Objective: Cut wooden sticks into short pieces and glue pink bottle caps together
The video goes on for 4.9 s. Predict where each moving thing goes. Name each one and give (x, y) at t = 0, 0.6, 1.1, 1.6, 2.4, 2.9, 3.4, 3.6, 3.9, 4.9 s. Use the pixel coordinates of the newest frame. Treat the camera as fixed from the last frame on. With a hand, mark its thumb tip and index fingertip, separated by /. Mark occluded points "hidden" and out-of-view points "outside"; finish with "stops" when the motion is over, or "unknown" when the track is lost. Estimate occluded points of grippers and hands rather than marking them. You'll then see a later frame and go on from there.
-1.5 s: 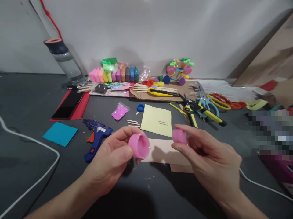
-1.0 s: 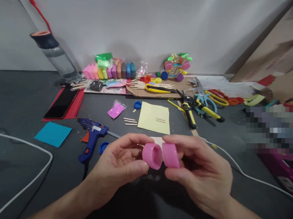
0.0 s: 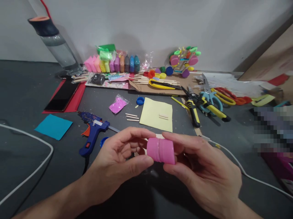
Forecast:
pink bottle cap: (167, 151) (167, 152) (166, 151) (163, 147) (164, 147) (162, 144) (162, 145) (162, 145) (162, 145) (161, 147)
left hand: (156, 156)/(156, 136) (155, 155)/(155, 136) (155, 154)/(155, 136) (152, 146)/(153, 136) (153, 143)/(153, 138) (156, 148)/(151, 138) (156, 145)/(152, 141) (154, 144)/(152, 143) (156, 147)/(153, 141) (156, 146)/(155, 144)
right hand: (162, 162)/(162, 136) (162, 164)/(162, 136) (158, 163)/(160, 136) (164, 159)/(169, 126) (161, 153)/(160, 136) (162, 153)/(159, 131) (160, 152)/(159, 137) (160, 153)/(159, 136) (159, 153)/(158, 139) (159, 153)/(158, 140)

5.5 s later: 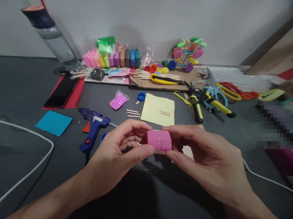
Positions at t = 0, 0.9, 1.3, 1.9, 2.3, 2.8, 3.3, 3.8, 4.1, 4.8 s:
pink bottle cap: (153, 140) (152, 142) (153, 142) (153, 143) (152, 143) (145, 134) (142, 128) (126, 114) (117, 108) (154, 146)
pink bottle cap: (165, 141) (164, 143) (165, 143) (166, 144) (164, 143) (157, 132) (153, 124) (136, 109) (127, 102) (168, 147)
left hand: (158, 143)/(152, 131) (156, 137)/(152, 139) (158, 143)/(153, 140) (157, 142)/(154, 141) (156, 141)/(152, 143) (147, 128)/(148, 133) (142, 122)/(147, 130) (127, 111)/(131, 114) (120, 109)/(121, 107) (155, 149)/(151, 135)
right hand: (162, 147)/(161, 132) (163, 150)/(161, 130) (162, 151)/(163, 134) (165, 152)/(165, 130) (163, 151)/(163, 137) (172, 132)/(169, 132) (161, 137)/(156, 124) (235, 101)/(238, 107) (194, 111)/(189, 114) (181, 114)/(178, 123)

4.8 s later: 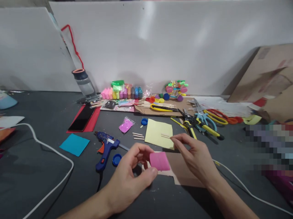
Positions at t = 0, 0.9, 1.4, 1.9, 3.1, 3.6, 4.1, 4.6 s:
pink bottle cap: (155, 161) (138, 144) (141, 146) (145, 150) (155, 159) (156, 160) (155, 160) (157, 176)
pink bottle cap: (164, 161) (146, 141) (149, 144) (153, 148) (163, 160) (165, 160) (164, 160) (162, 168)
left hand: (156, 163)/(152, 153) (141, 145)/(138, 139) (144, 147)/(141, 141) (147, 149)/(145, 144) (153, 159)/(155, 152) (155, 162)/(156, 155) (155, 161)/(157, 157) (164, 189)/(166, 158)
right hand: (173, 138)/(173, 145) (205, 172)/(210, 177) (193, 170)/(198, 177) (182, 152)/(181, 156) (164, 169)/(161, 153) (165, 172)/(161, 152) (163, 170)/(159, 152) (167, 169)/(156, 164)

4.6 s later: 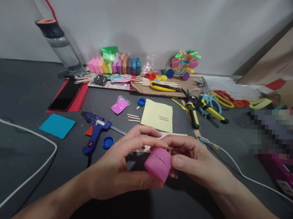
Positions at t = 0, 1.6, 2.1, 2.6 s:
blue hot glue gun: (97, 128) hidden (41, 123) (103, 104)

